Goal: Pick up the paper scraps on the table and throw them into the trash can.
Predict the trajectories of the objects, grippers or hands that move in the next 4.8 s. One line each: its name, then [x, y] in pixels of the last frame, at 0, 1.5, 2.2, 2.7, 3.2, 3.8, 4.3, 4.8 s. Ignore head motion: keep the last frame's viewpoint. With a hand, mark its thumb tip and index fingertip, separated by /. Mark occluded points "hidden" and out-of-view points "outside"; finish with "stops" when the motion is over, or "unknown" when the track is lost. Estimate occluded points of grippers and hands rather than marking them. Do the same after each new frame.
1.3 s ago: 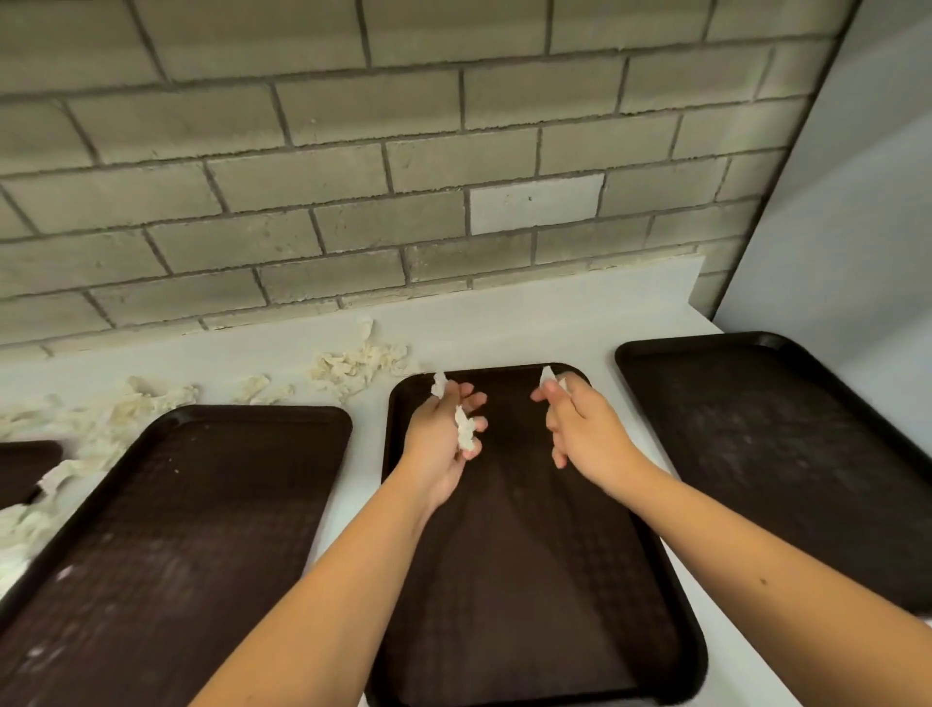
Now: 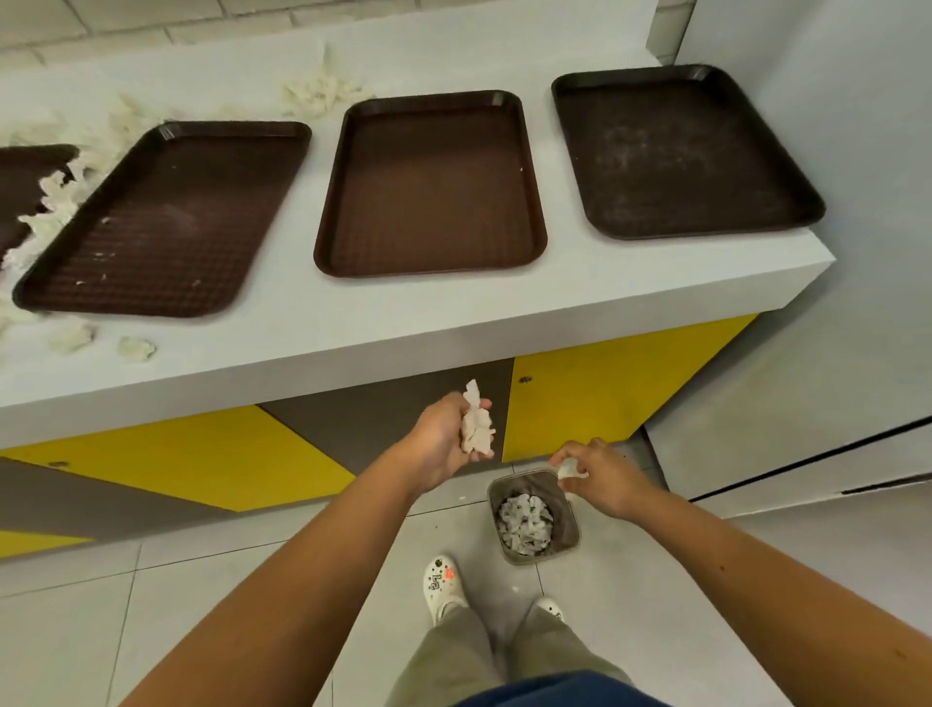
crumpled white paper wad: [70, 337] [70, 337] [70, 337] [69, 339] [80, 312] [280, 349] [449, 381] [492, 439]
small crumpled white paper wad: [137, 348] [137, 348] [137, 348] [136, 350] [172, 336] [396, 317] [486, 414] [552, 484]
left hand: [467, 412]/[492, 409] [437, 402]/[441, 401] [125, 368]/[130, 363] [72, 338]/[65, 317] [60, 313]/[87, 320] [261, 296]/[271, 337] [440, 373]/[444, 402] [499, 444]/[497, 440]
right hand: [557, 480]/[552, 463] [500, 394]/[491, 382] [198, 345]/[188, 337] [111, 363]/[95, 334] [149, 325]/[165, 305] [358, 306]/[369, 313] [524, 396]/[536, 418] [561, 468]/[559, 449]

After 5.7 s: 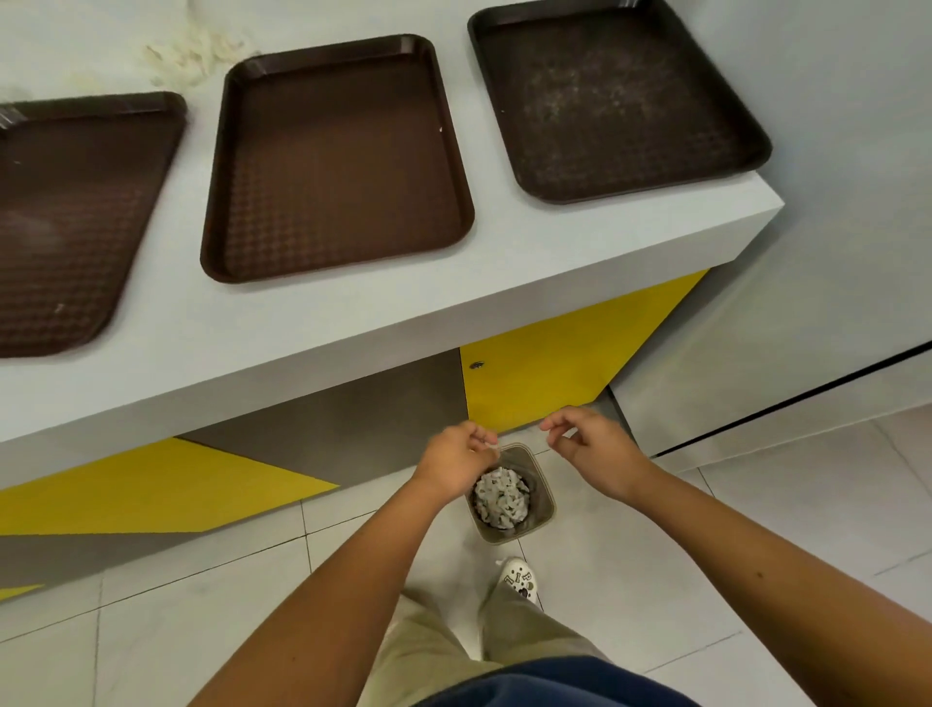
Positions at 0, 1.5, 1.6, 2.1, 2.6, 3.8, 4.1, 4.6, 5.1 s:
crumpled white paper scrap: hidden [146, 55] [146, 55] [146, 55] [146, 55] [94, 34] hidden hidden hidden
small white paper scrap: hidden hidden hidden hidden [197, 42] [185, 24] [165, 11] [231, 98] [312, 206]
left hand: [495, 454]/[495, 445] [37, 61]/[41, 59] [57, 64]/[61, 61] [103, 83]/[105, 78] [118, 75]/[122, 65] [110, 40]/[103, 24] outside/[97, 23] [88, 28]/[122, 91] [204, 172]/[231, 173]
right hand: [553, 437]/[542, 431] [162, 16]/[152, 0] [167, 16]/[158, 3] [155, 69]/[163, 59] [201, 46]/[212, 50] [184, 6]/[181, 32] outside/[180, 17] [170, 21]/[170, 24] [318, 186]/[300, 131]

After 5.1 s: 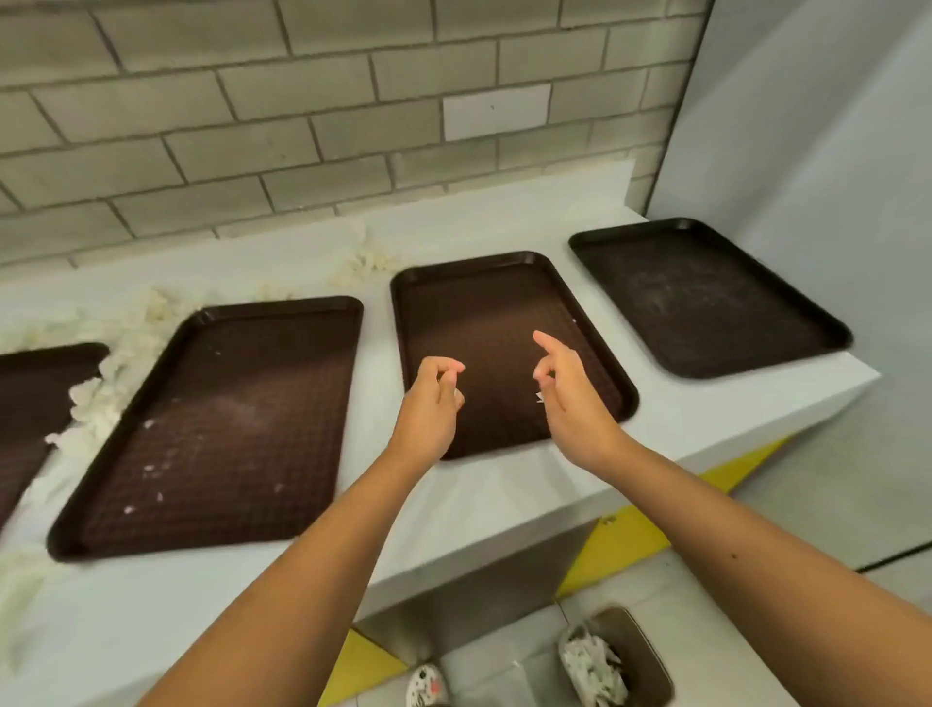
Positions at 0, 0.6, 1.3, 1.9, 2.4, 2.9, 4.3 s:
crumpled white paper scrap: hidden [618, 566] [662, 639] hidden hidden hidden hidden
small white paper scrap: [540, 396] [704, 616] hidden hidden hidden hidden hidden
left hand: [446, 371]/[461, 369] [623, 567]/[633, 552] [682, 652]/[663, 628] [678, 628]/[679, 611] [630, 517]/[630, 506] [414, 337]/[419, 331] [353, 280]/[352, 268]
right hand: [549, 382]/[532, 341] [697, 623]/[690, 618] [722, 609]/[718, 616] [734, 591]/[722, 586] [680, 505]/[668, 495] [505, 330]/[496, 321] [385, 238]/[393, 250]

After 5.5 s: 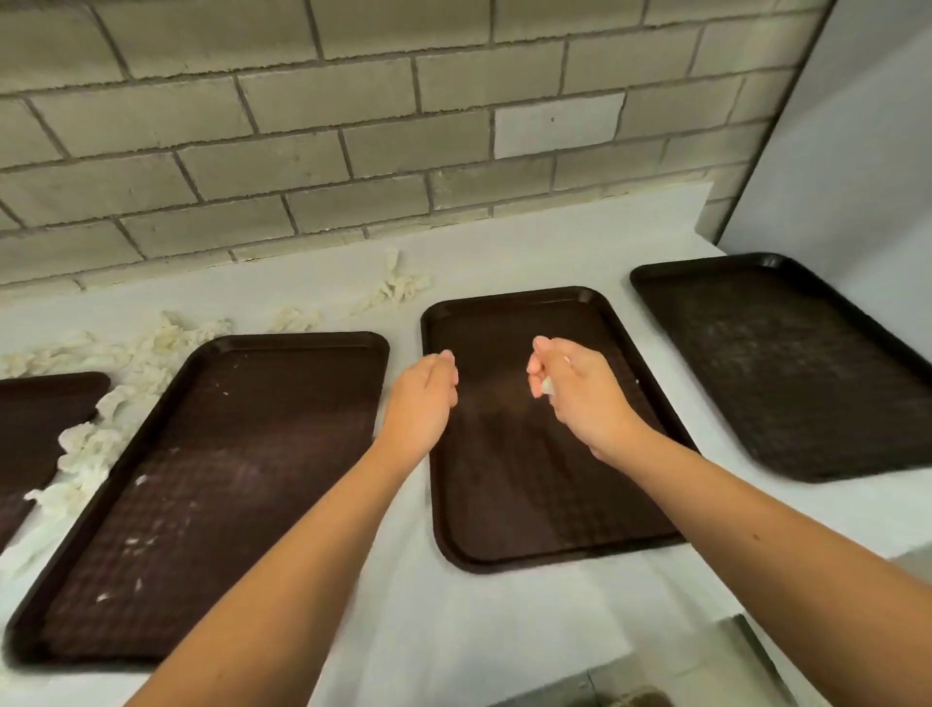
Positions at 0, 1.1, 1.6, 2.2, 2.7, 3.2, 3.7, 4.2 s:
small white paper scrap: [548, 385] outside hidden hidden hidden hidden hidden hidden
left hand: [449, 354]/[450, 392] outside outside outside [678, 609]/[680, 596] [390, 380]/[397, 375] [341, 328]/[340, 315] [368, 307]/[384, 286]
right hand: [541, 337]/[535, 383] outside outside outside [776, 617]/[750, 601] [525, 363]/[513, 347] [427, 293]/[422, 285] [430, 292]/[425, 288]

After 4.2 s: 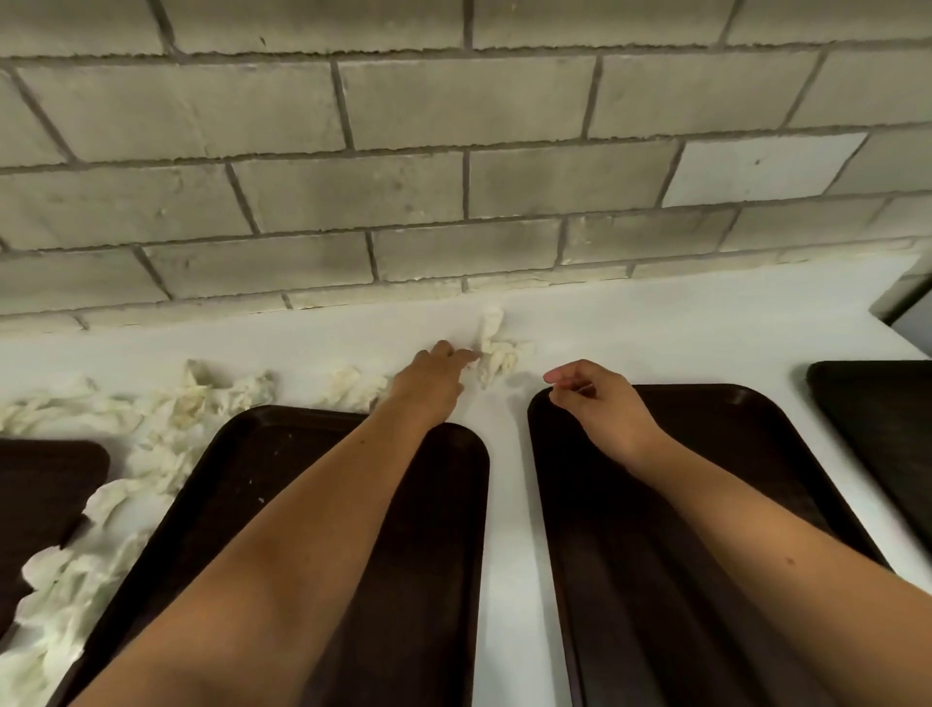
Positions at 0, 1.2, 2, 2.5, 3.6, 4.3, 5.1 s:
crumpled white paper scraps: [478, 369] [419, 366] [490, 474] hidden outside hidden hidden
white paper strip: [491, 325] [485, 346] [660, 469] hidden outside hidden hidden
left hand: [454, 381]/[474, 351] [415, 328]/[414, 382] [491, 432]/[512, 459] outside outside outside unknown
right hand: [555, 388]/[545, 378] [495, 353]/[498, 356] [606, 451]/[643, 478] outside outside outside unknown

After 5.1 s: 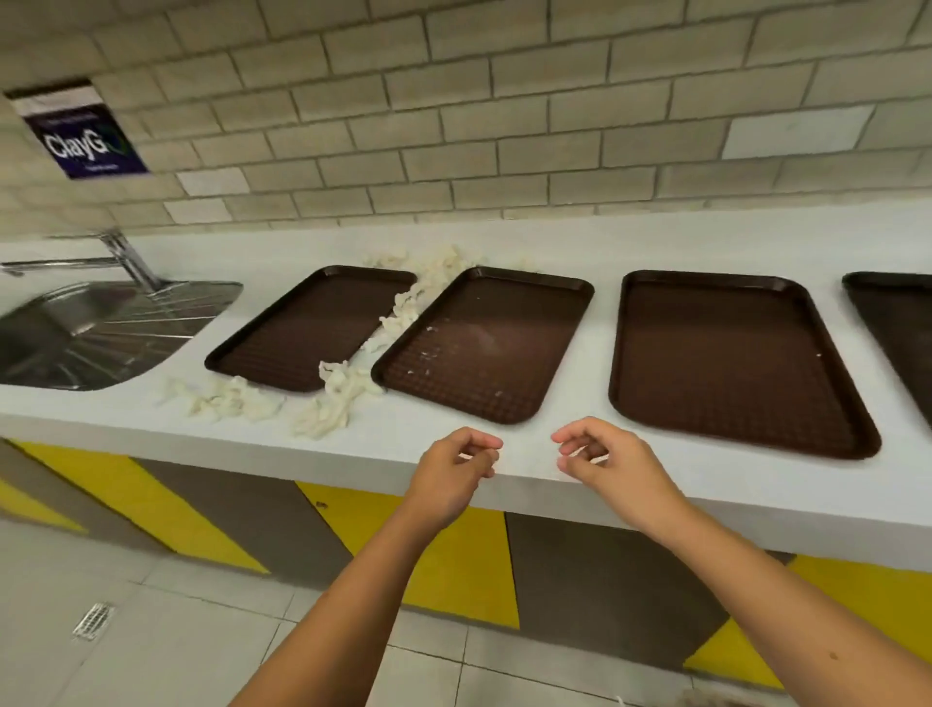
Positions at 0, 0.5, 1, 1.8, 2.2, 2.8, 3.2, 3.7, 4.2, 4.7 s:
clump of white paper scraps: [316, 418] [316, 418] [316, 418] [316, 421] [292, 429] [369, 406] [521, 487] [746, 606] [785, 678] outside
torn white paper piece: [336, 413] [321, 407] [308, 402] [331, 387] [337, 382] [410, 407] [605, 534] outside hidden hidden
left hand: [492, 452]/[502, 448] [310, 414]/[319, 409] [282, 396]/[290, 392] [313, 412]/[318, 403] [299, 382]/[317, 375] [382, 359]/[383, 386] [543, 426]/[528, 453] [746, 568]/[750, 613] [800, 667]/[807, 670] [815, 686]/[819, 693]
right hand: [559, 462]/[554, 446] [385, 409]/[379, 399] [318, 424]/[322, 406] [354, 403]/[364, 405] [359, 387]/[367, 404] [438, 399]/[443, 424] [624, 497]/[608, 521] [840, 700]/outside outside outside

